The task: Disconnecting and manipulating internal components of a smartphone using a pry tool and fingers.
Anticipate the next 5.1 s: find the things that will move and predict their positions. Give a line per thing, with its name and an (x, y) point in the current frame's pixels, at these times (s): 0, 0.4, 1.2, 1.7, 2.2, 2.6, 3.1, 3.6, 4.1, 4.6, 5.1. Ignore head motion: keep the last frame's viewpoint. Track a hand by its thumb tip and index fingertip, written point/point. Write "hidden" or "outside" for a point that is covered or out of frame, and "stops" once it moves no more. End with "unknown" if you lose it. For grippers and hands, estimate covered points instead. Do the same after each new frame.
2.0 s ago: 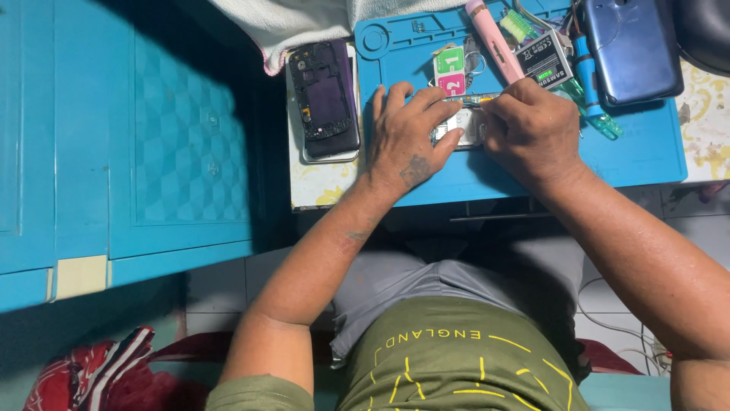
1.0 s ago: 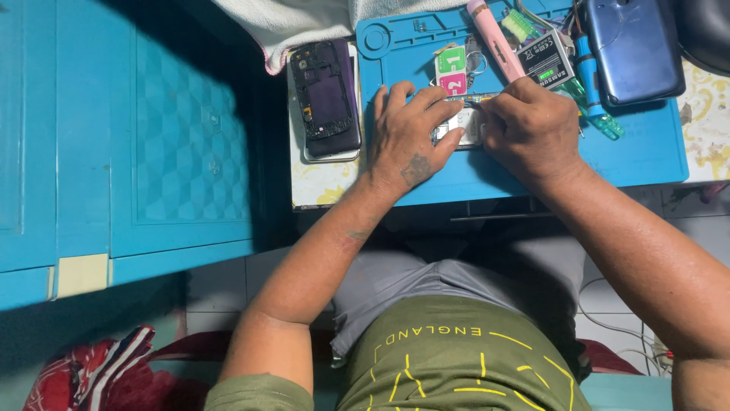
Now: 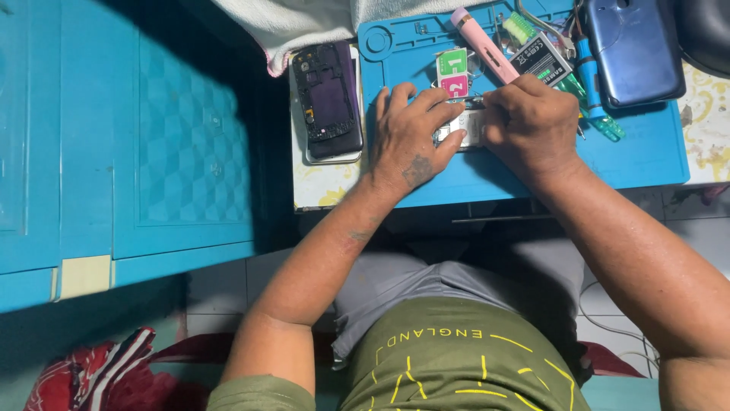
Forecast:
thin metal pry tool: (476, 103) (480, 102) (475, 107) (474, 108) (474, 106) (474, 105) (474, 105) (493, 92) (485, 97) (481, 104) (478, 108)
left hand: (462, 133)/(462, 110) (462, 132)/(460, 109) (439, 121)/(447, 86) (440, 124)/(448, 78) (456, 143)/(458, 76) (455, 141)/(460, 76) (457, 141)/(463, 78) (454, 141)/(463, 81) (464, 143)/(465, 105) (468, 151)/(461, 71) (471, 153)/(459, 70)

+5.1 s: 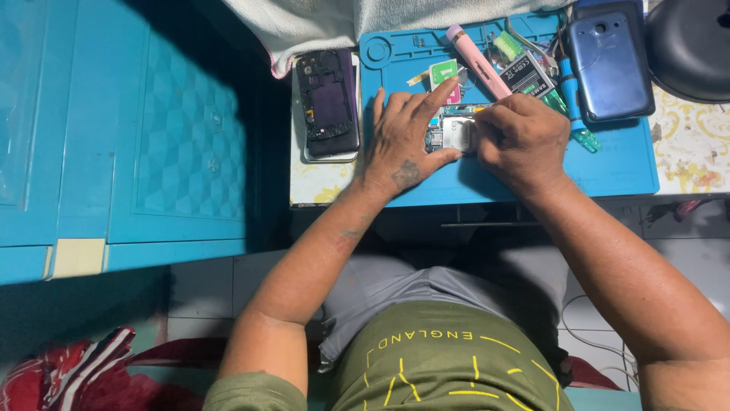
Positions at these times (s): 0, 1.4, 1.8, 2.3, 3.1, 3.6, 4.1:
thin metal pry tool: (470, 115) (445, 102) (443, 106) (454, 106) hidden hidden hidden
left hand: (462, 157)/(453, 78) (443, 163)/(432, 81) (445, 163)/(434, 81) (446, 164)/(435, 81) (445, 164)/(426, 83) stops
right hand: (483, 115)/(480, 120) (463, 103)/(453, 92) (464, 106)/(453, 98) (471, 106)/(463, 100) (455, 108)/(448, 99) stops

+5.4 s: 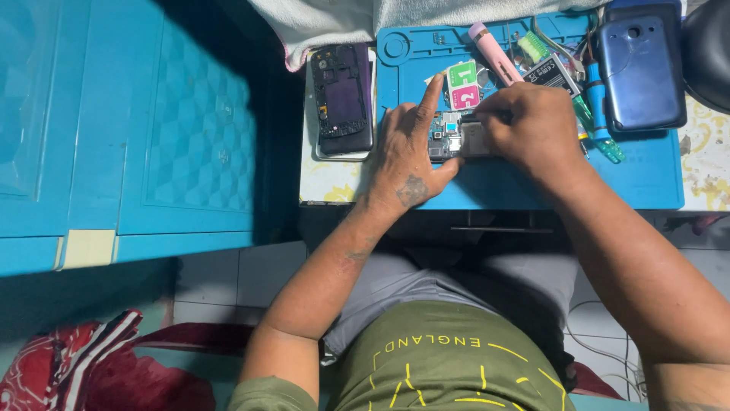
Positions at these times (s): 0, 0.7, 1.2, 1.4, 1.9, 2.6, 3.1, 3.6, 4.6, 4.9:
thin metal pry tool: (470, 116) (468, 129) (467, 129) (468, 129) (468, 124) (472, 142) (467, 140) stops
right hand: (491, 118)/(477, 109) (474, 138)/(474, 132) (472, 137)/(474, 127) (479, 134)/(478, 126) (484, 126)/(475, 122) (488, 138)/(477, 135) (475, 142)/(471, 140) (476, 140)/(468, 137) (476, 141)/(466, 140) (468, 140)/(465, 137)

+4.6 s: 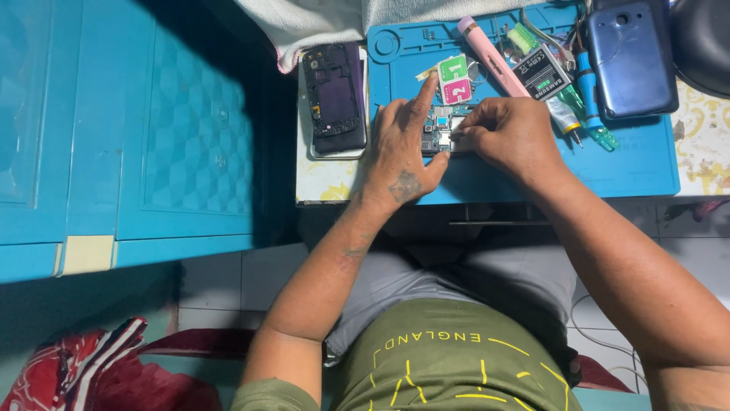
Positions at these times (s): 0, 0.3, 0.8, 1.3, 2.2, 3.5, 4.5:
left hand: (444, 157)/(432, 75) (444, 155)/(427, 70) (438, 150)/(413, 69) (442, 153)/(418, 71) (445, 157)/(410, 71) (450, 155)/(411, 70) (441, 148)/(425, 75)

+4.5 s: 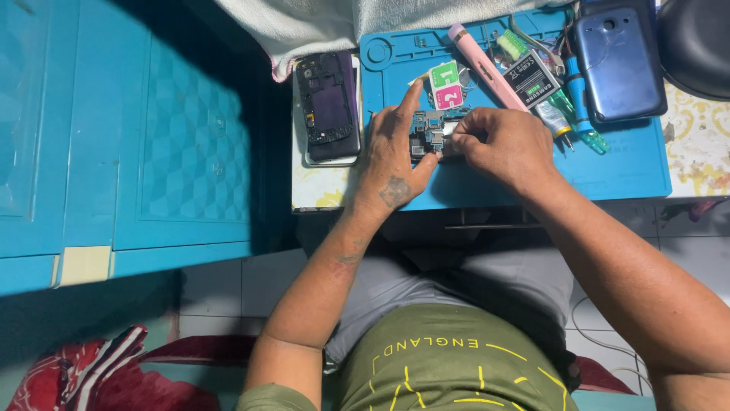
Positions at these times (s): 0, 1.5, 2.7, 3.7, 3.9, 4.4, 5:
opened smartphone chassis: (448, 136) (455, 137) (453, 138) (452, 140) (454, 138) (462, 137) (463, 136)
blue phone motherboard: (430, 127) (430, 131) (386, 78) (404, 99) (400, 101) (387, 97) (387, 97)
left hand: (435, 155)/(416, 84) (420, 141)/(427, 144) (382, 79)/(387, 83) (402, 115)/(401, 105) (406, 109)/(403, 99) (465, 127)/(466, 111) (459, 117)/(461, 114)
right hand: (464, 135)/(462, 131) (496, 119)/(494, 118) (508, 123)/(508, 124) (502, 120)/(504, 126) (510, 118)/(509, 119) (518, 117)/(514, 110) (516, 115)/(511, 109)

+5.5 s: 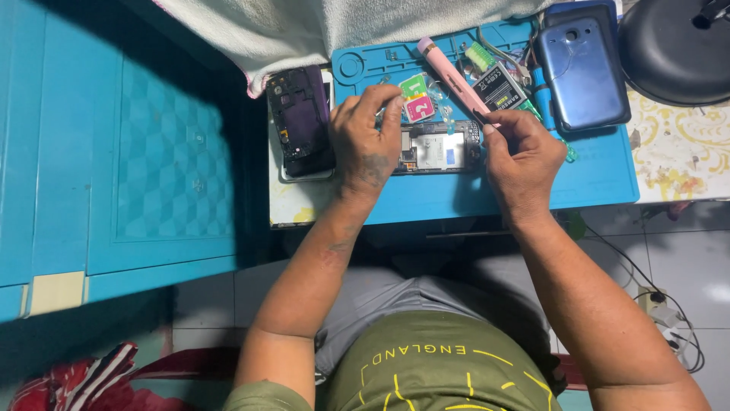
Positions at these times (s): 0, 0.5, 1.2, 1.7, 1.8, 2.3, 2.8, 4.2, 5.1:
opened smartphone chassis: (435, 148) (428, 149) (431, 148) (432, 148) (432, 147) (434, 147) (435, 147) (435, 145) (420, 110)
blue phone motherboard: (382, 112) (366, 112) (366, 112) (366, 112) (366, 112) (366, 112) (366, 112) (366, 112) hidden
left hand: (400, 97)/(401, 95) (357, 88)/(353, 74) (455, 168)/(449, 127) (461, 171)/(453, 125) (461, 171)/(453, 124) (458, 172)/(467, 114) (460, 173)/(469, 113) (457, 160)/(458, 104) (402, 94)/(380, 70)
right hand: (493, 123)/(489, 116) (483, 131)/(476, 122) (488, 128)/(477, 110) (487, 133)/(471, 118) (489, 131)/(474, 115) (492, 128)/(478, 113) (495, 127)/(481, 111) (503, 121)/(505, 84) (466, 136)/(473, 104)

